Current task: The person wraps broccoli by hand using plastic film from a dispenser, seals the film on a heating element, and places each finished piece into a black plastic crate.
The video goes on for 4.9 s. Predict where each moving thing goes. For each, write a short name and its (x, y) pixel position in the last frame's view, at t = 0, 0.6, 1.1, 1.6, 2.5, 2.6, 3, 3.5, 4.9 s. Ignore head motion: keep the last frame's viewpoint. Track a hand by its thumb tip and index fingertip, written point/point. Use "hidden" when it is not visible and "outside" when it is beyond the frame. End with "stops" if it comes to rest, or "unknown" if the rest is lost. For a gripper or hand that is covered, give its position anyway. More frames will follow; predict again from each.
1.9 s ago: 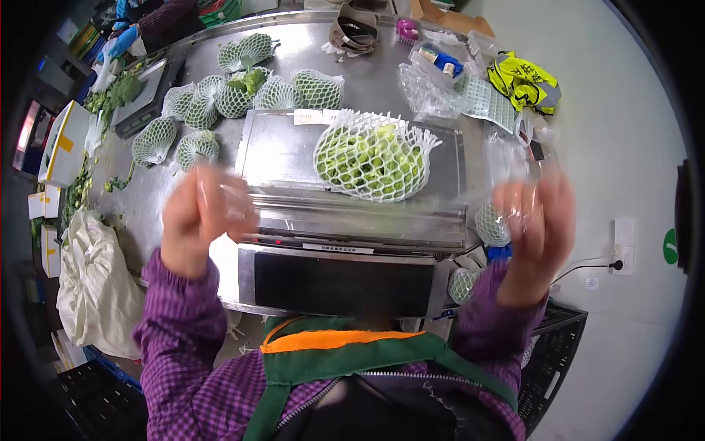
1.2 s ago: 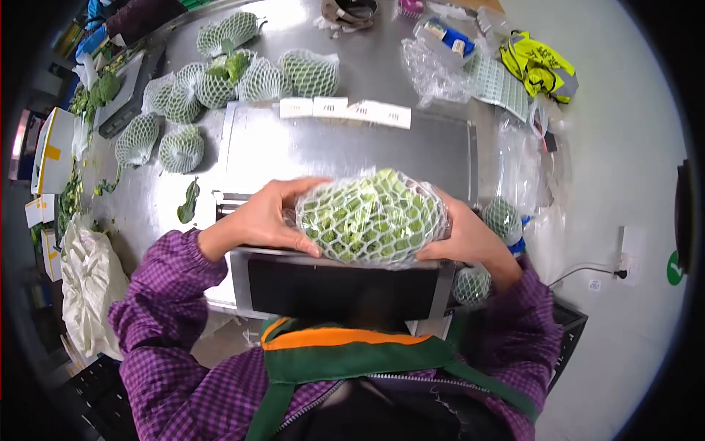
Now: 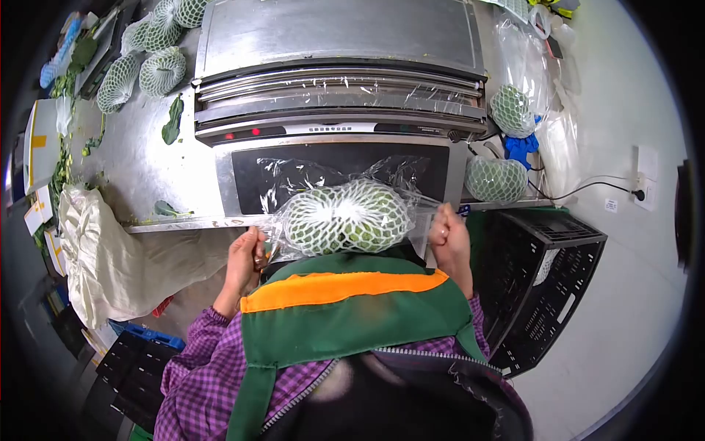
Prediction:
broccoli in white foam net: (346, 219) (339, 250) (366, 284) (362, 276) (597, 117) (591, 111) (583, 105) (492, 87) hidden
film-wrapped netted broccoli: (512, 111) (512, 111) (512, 111) (512, 111) (512, 111) (513, 119) (518, 119) (504, 132) (504, 132)
left hand: (251, 227)/(261, 240) (332, 232)/(331, 228) (365, 251)/(389, 271) (369, 257)/(392, 261) (533, 141)/(560, 127) (515, 119)/(545, 115) (535, 140)/(528, 98) (520, 182)/(515, 151) (91, 69)/(97, 65)
right hand: (446, 203)/(440, 208) (369, 243)/(360, 242) (378, 220)/(356, 228) (414, 333)/(384, 243) (615, 157)/(610, 139) (610, 147)/(601, 133) (604, 135)/(598, 123) (508, 103)/(510, 77) (134, 11)/outside

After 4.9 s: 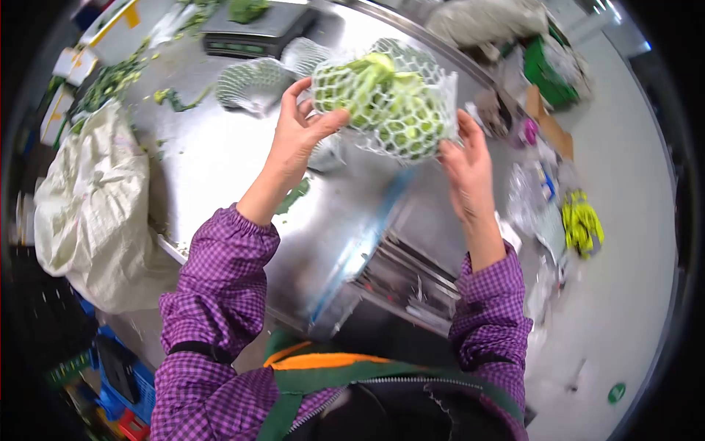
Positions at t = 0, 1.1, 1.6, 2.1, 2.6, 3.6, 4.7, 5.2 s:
broccoli in white foam net: (382, 101) (503, 283) (503, 283) (505, 289) (448, 369) (398, 372) (394, 412) (405, 415)
left hand: (338, 108)/(313, 85) (431, 291)/(428, 274) (479, 386)/(467, 401) (481, 293)/(497, 249) (437, 340)/(425, 365) (327, 352)/(332, 363) (414, 379)/(420, 405) (405, 382)/(407, 406)
right hand: (442, 143)/(451, 116) (493, 326)/(499, 325) (573, 390)/(568, 389) (532, 316)/(535, 280) (491, 355)/(464, 375) (456, 381)/(449, 384) (408, 390)/(395, 394) (489, 398)/(468, 392)

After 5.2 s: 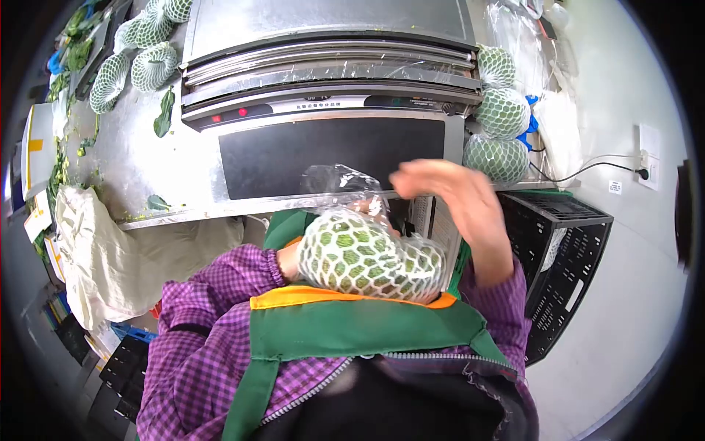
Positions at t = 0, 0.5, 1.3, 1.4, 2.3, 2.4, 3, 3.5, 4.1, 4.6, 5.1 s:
broccoli in white foam net: (369, 259) (391, 230) (574, 248) (565, 235) hidden hidden hidden hidden hidden hidden hidden
broccoli in white foam net: (109, 82) (109, 82) (109, 82) (109, 82) (109, 82) (109, 82) (108, 86) (88, 58) outside outside outside
left hand: (335, 206)/(342, 240) (350, 191)/(375, 213) (516, 236)/(513, 239) (513, 240)/(510, 240) (147, 85)/(155, 76) (117, 100)/(122, 96) (99, 94)/(95, 110) (74, 94)/(73, 95) (274, 8)/outside (253, 72)/(244, 60) unknown
right hand: (451, 167)/(408, 174) (446, 281)/(451, 201) (580, 274)/(579, 269) (574, 259)/(571, 255) outside outside (108, 62)/(124, 63) (104, 22)/(117, 16) (429, 24)/(432, 7) (432, 59)/(438, 60) unknown

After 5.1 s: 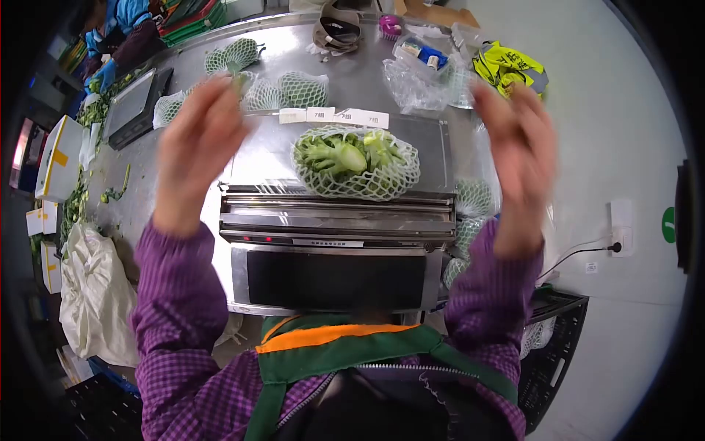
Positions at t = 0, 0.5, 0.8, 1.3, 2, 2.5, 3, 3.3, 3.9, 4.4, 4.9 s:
broccoli in white foam net: (356, 162) (353, 164) (350, 233) (336, 312) (339, 319) (338, 346) (353, 349) (353, 343) (458, 362) (491, 395) hidden
left hand: (213, 105)/(228, 117) (310, 187)/(318, 134) (289, 213)/(311, 231) (280, 295)/(301, 318) (277, 320)/(281, 325) (325, 311)/(338, 311) (335, 313)/(355, 331) (347, 315)/(364, 334) (455, 350)/(457, 320) (476, 368)/(480, 361) (456, 359)/(460, 350)
right hand: (504, 133)/(500, 105) (400, 197)/(399, 141) (403, 206)/(385, 230) (394, 296)/(381, 324) (397, 316)/(391, 319) (382, 360)/(372, 360) (364, 319)/(336, 312) (382, 354)/(371, 316) (476, 379)/(479, 352) (501, 409)/(501, 400) (534, 371)/(539, 364)

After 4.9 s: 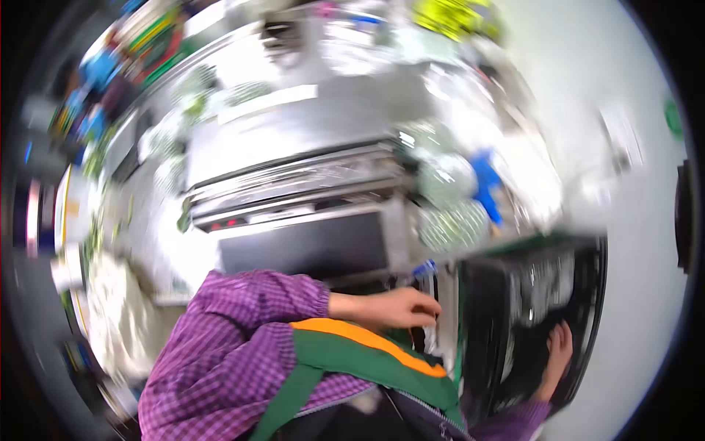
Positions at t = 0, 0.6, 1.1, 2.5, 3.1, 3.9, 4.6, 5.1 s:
broccoli in white foam net: (169, 139) (169, 139) (167, 139) (264, 134) (264, 130) (261, 137) (295, 265) (292, 284)
left hand: (430, 323)/(438, 312) (158, 176)/(159, 168) (162, 146)/(168, 164) (222, 164)/(228, 142) (214, 209)/(212, 196) (219, 139)/(233, 120) (247, 239)/(268, 259) (225, 296)/(237, 305)
right hand: (555, 332)/(561, 322) (181, 119)/(185, 117) (159, 130)/(170, 109) (283, 127)/(295, 103) (336, 168)/(337, 166) (289, 125)/(283, 97) (322, 225)/(303, 259) (355, 255)/(349, 265)

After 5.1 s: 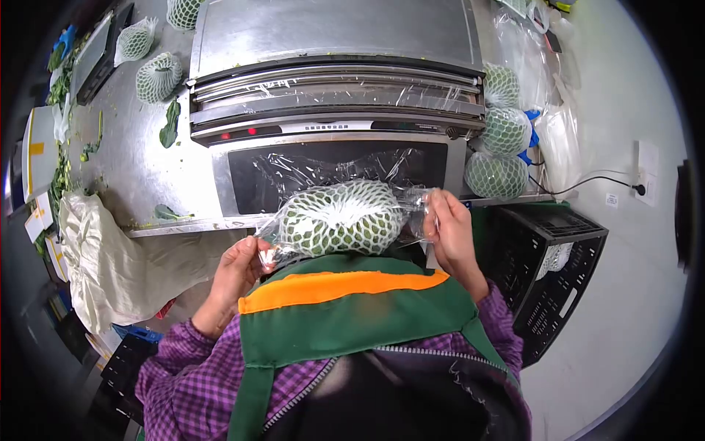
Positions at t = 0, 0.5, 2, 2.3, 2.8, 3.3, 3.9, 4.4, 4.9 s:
broccoli in white foam net: (340, 218) (342, 218) (362, 276) (393, 257) (556, 282) (511, 295) hidden hidden hidden
left hand: (251, 238)/(267, 248) (297, 219)/(299, 225) (376, 223)/(395, 241) (374, 207)/(394, 216) (532, 268)/(537, 235) (499, 268)/(501, 257) (417, 197)/(423, 175) (109, 60)/(103, 65) (124, 40)/(113, 48)
right hand: (432, 196)/(421, 206) (385, 216)/(384, 214) (395, 337)/(348, 314) (443, 301)/(439, 236) (560, 330)/(561, 306) (519, 318)/(518, 311) (602, 214)/(603, 202) (137, 38)/(147, 40) (132, 29)/(143, 32)

